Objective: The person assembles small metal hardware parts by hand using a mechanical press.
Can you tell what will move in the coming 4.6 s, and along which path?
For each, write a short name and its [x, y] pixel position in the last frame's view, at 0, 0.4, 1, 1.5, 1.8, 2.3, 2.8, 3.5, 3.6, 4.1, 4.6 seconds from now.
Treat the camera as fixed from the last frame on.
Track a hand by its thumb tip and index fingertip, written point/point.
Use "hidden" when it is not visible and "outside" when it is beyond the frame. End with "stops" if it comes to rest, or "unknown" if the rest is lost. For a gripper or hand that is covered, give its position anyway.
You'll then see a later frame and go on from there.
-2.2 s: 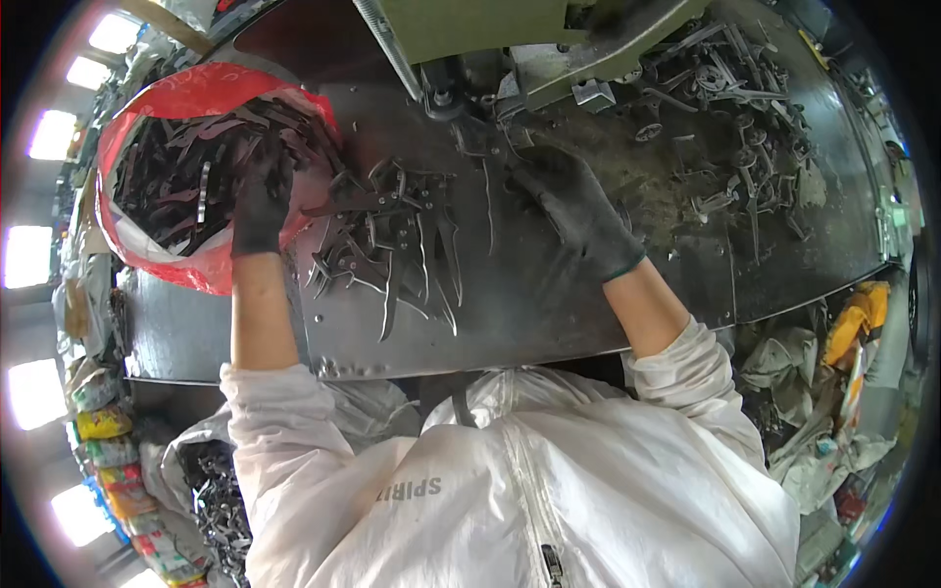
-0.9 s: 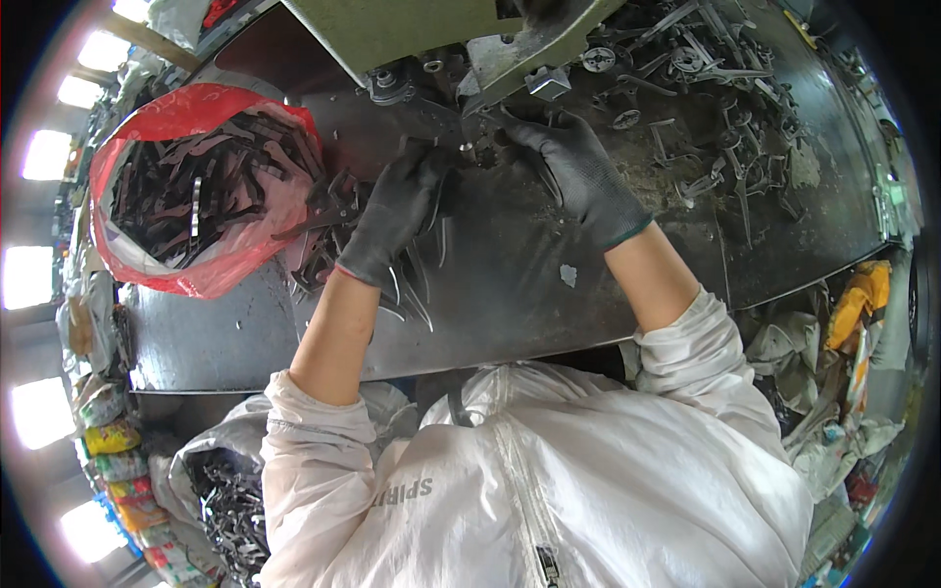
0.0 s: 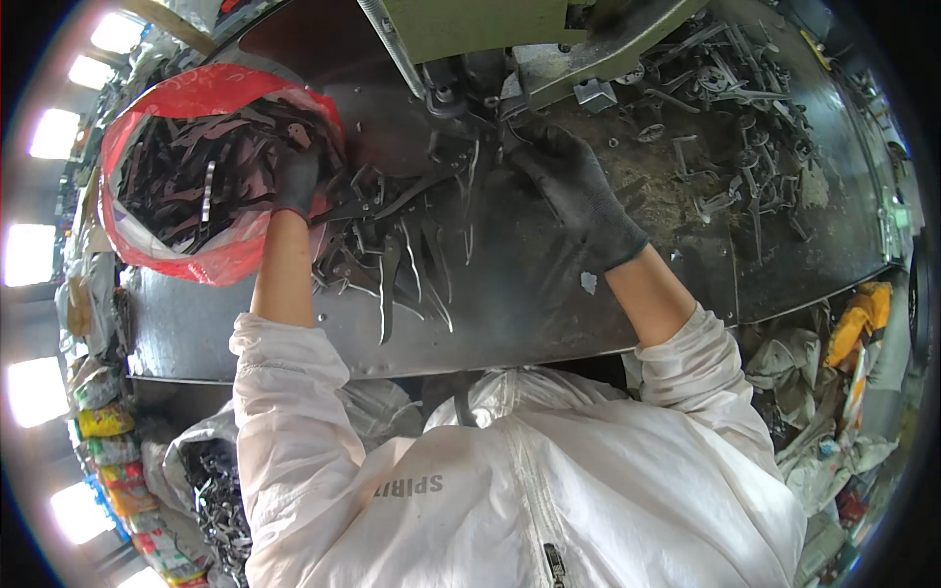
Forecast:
dark metal lever handle: hidden [303, 159] [503, 164] [476, 156] [478, 142] [490, 150] [496, 175] [506, 193] [514, 195] [454, 193] hidden
metal plier arm with jaw: hidden hidden hidden [717, 189] [558, 124] [535, 140] [535, 151] [524, 159] [528, 161] [492, 199] hidden
dark metal lever handle: hidden hidden hidden hidden hidden hidden hidden hidden hidden [337, 132] [483, 171]
left hand: [320, 145]/[298, 141] [310, 146]/[307, 131] [496, 174]/[502, 180] [465, 186]/[465, 170] [475, 155]/[478, 164] [505, 151]/[508, 164] [584, 272]/[585, 241] [320, 147]/[327, 125] [327, 149]/[343, 130] [350, 148]/[334, 116] [478, 193]/[471, 174]
right hand: [520, 153]/[517, 142] [521, 160]/[518, 155] [511, 170]/[507, 155] [741, 180]/[731, 155] [565, 137]/[564, 120] [537, 156]/[527, 140] [539, 164]/[532, 152] [532, 170]/[526, 161] [537, 170]/[530, 167] [539, 188]/[533, 156] [670, 161]/[671, 138]

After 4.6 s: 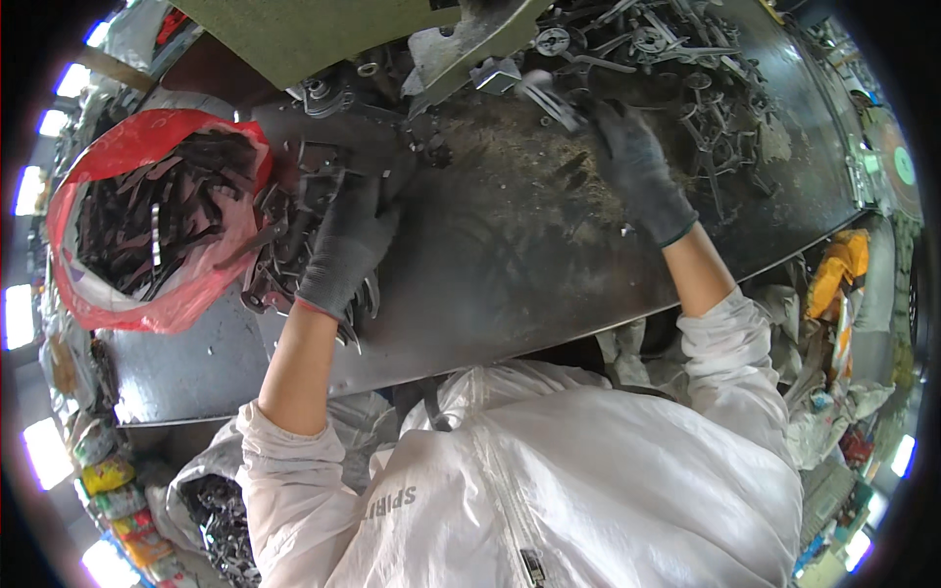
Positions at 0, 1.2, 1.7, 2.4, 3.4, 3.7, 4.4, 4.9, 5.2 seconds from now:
dark metal lever handle: [394, 176] [390, 148] [386, 149] [413, 189] hidden hidden hidden hidden hidden
metal plier arm with jaw: [556, 103] [422, 129] [424, 138] [441, 152] hidden hidden hidden hidden hidden
dark metal lever handle: hidden hidden hidden hidden [374, 185] [362, 182] [369, 176] [392, 154] [396, 187]
metal plier arm with jaw: hidden hidden hidden hidden [707, 137] [702, 57] hidden hidden hidden
metal plier arm with jaw: hidden hidden hidden hidden hidden hidden [541, 58] [431, 128] [436, 144]
left hand: [392, 201]/[383, 182] [389, 144]/[400, 150] [390, 159]/[387, 164] [235, 154]/[223, 146] [375, 205]/[374, 191] [364, 199]/[372, 194] [373, 186]/[388, 196] [394, 151]/[411, 162] [353, 160]/[353, 152]
right hand: [596, 129]/[593, 104] [428, 142]/[422, 130] [430, 151]/[428, 152] [438, 147]/[440, 156] [693, 163]/[710, 142] [700, 77]/[701, 53] [562, 79]/[558, 58] [430, 146]/[424, 139] [444, 158]/[438, 147]

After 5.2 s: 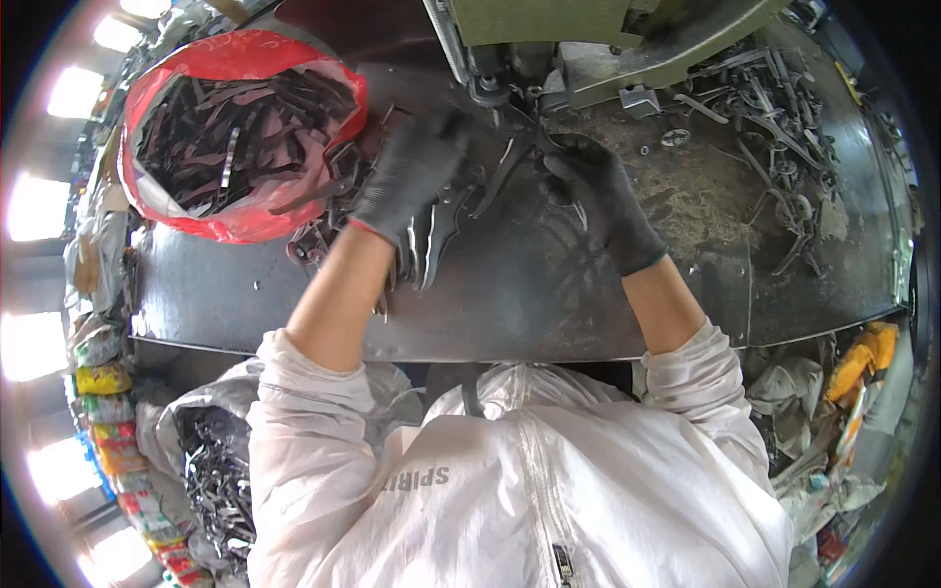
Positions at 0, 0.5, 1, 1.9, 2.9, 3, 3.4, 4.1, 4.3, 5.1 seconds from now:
dark metal lever handle: [500, 173] [500, 168] [514, 191] hidden hidden hidden hidden hidden hidden hidden
dark metal lever handle: hidden hidden [352, 134] [503, 169] [505, 146] [507, 141] [502, 161] [519, 181] [520, 188] hidden
metal plier arm with jaw: hidden hidden hidden hidden [584, 141] [570, 142] [543, 148] [556, 159] [555, 159] hidden
dark metal lever handle: hidden hidden hidden hidden hidden hidden hidden hidden [314, 139] [497, 146]
left hand: [464, 137]/[463, 130] [284, 176]/[287, 162] [352, 162]/[354, 132] [482, 211]/[482, 186] [503, 150]/[507, 156] [504, 149]/[508, 156] [465, 141]/[466, 136] [279, 136]/[270, 126] [306, 127]/[320, 120] [506, 170]/[499, 179]
right hand: [554, 159]/[547, 148] [554, 153]/[548, 145] [553, 168]/[546, 166] [542, 169]/[533, 161] [584, 146]/[575, 128] [575, 146]/[567, 130] [549, 162]/[545, 150] [556, 177]/[552, 159] [561, 177]/[556, 160] [768, 181]/[769, 160]

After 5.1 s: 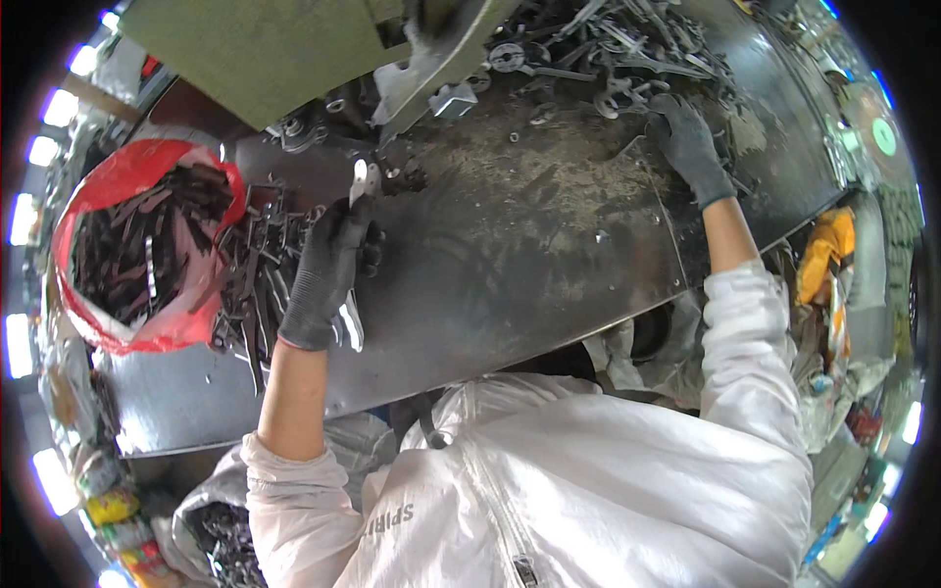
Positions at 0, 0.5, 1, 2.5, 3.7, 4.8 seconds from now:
dark metal lever handle: [362, 188] [372, 188] [375, 166] [361, 189] hidden hidden
metal plier arm with jaw: [635, 100] [412, 159] [404, 151] [403, 181] hidden hidden
dark metal lever handle: hidden hidden hidden [332, 236] [360, 175] [385, 223]
metal plier arm with jaw: hidden hidden hidden hidden [395, 155] [411, 183]
left hand: [374, 209]/[375, 218] [367, 183]/[380, 188] [381, 182]/[386, 171] [327, 283]/[314, 202] [368, 192]/[374, 184] [160, 273]/[160, 268]
right hand: [660, 121]/[655, 100] [410, 166]/[401, 154] [408, 166]/[402, 150] [395, 201]/[393, 185] [395, 173]/[392, 155] [415, 192]/[413, 181]

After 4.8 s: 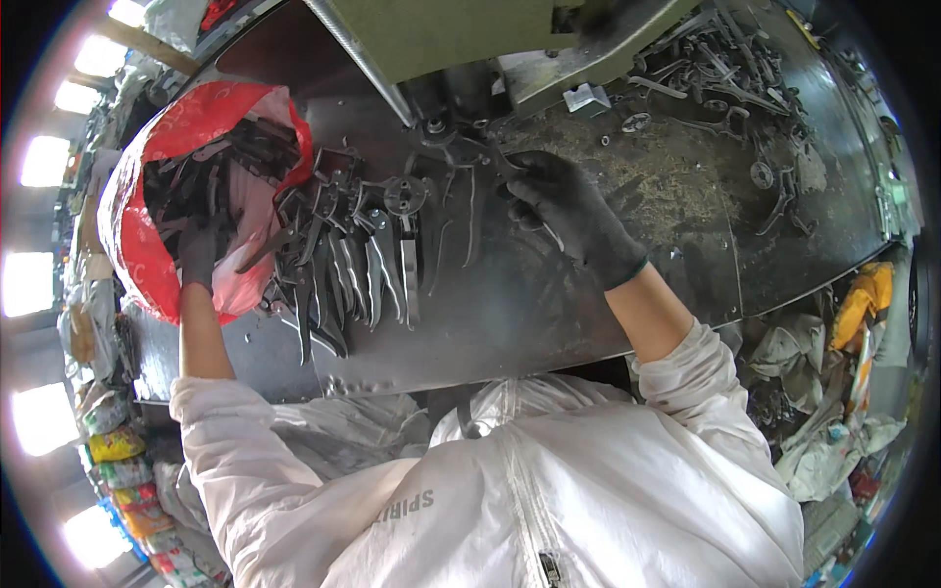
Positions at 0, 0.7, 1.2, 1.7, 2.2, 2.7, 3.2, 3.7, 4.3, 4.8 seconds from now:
dark metal lever handle: hidden [513, 200] [424, 155] [463, 151] [448, 152] [460, 197] [479, 205] [416, 249] hidden hidden
metal plier arm with jaw: hidden [622, 68] [596, 100] [596, 143] [496, 147] [499, 155] [515, 168] [447, 243] hidden hidden
metal plier arm with round disc: hidden hidden hidden [513, 139] [529, 128] [545, 118] stops
dark metal lever handle: hidden hidden hidden hidden hidden hidden hidden [318, 146] [455, 161] [467, 152]
metal plier arm with jaw: hidden hidden hidden hidden hidden hidden hidden hidden [559, 153] [518, 128]
left hand: [209, 223]/[210, 218] [491, 237]/[499, 205] [445, 184]/[438, 177] [455, 167]/[459, 167] [457, 180]/[462, 159] [267, 168]/[266, 156] [261, 166]/[265, 150] [318, 184]/[323, 180] [457, 200]/[454, 197] [455, 166]/[456, 164]
right hand: [513, 180]/[508, 169] [630, 86]/[631, 56] [578, 102]/[584, 82] [563, 104]/[555, 105] [497, 165]/[491, 148] [502, 153]/[497, 162] [515, 174]/[516, 181] [568, 136]/[562, 120] [541, 137]/[535, 128] [525, 137]/[520, 124]

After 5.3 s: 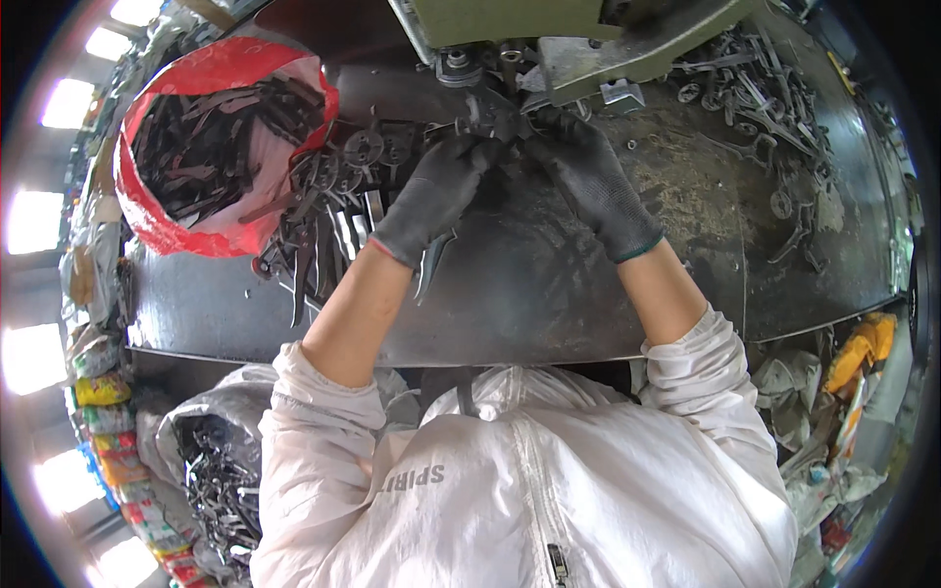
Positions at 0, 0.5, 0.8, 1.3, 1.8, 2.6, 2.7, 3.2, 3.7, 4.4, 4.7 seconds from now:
dark metal lever handle: [485, 135] [494, 175] [513, 167] hidden hidden hidden hidden hidden hidden hidden hidden
metal plier arm with jaw: [529, 132] [543, 149] [546, 148] hidden hidden hidden hidden hidden hidden hidden hidden
dark metal lever handle: hidden hidden hidden [308, 139] [488, 185] [496, 136] [480, 126] [494, 173] [511, 195] [465, 276] [465, 276]
metal plier arm with jaw: hidden hidden hidden hidden [812, 233] [544, 128] [537, 131] [538, 144] [545, 159] [481, 247] [481, 247]
dark metal lever handle: hidden hidden hidden hidden hidden hidden hidden hidden hidden [250, 135] [385, 184]
left hand: [493, 167]/[497, 151] [298, 115]/[291, 112] [310, 115]/[303, 125] [298, 180]/[306, 175] [503, 209]/[517, 217] [491, 149]/[495, 142] [491, 159]/[500, 132] [303, 117]/[295, 109] [265, 160]/[263, 150] [266, 159]/[260, 122] [394, 245]/[404, 221]
right hand: [527, 140]/[520, 124] [546, 158]/[537, 143] [554, 167]/[549, 151] [533, 168]/[524, 148] [809, 232]/[827, 249] [540, 151]/[535, 128] [542, 159]/[536, 132] [548, 162]/[540, 142] [549, 177]/[543, 161] [518, 95]/[517, 84] [583, 97]/[578, 76]

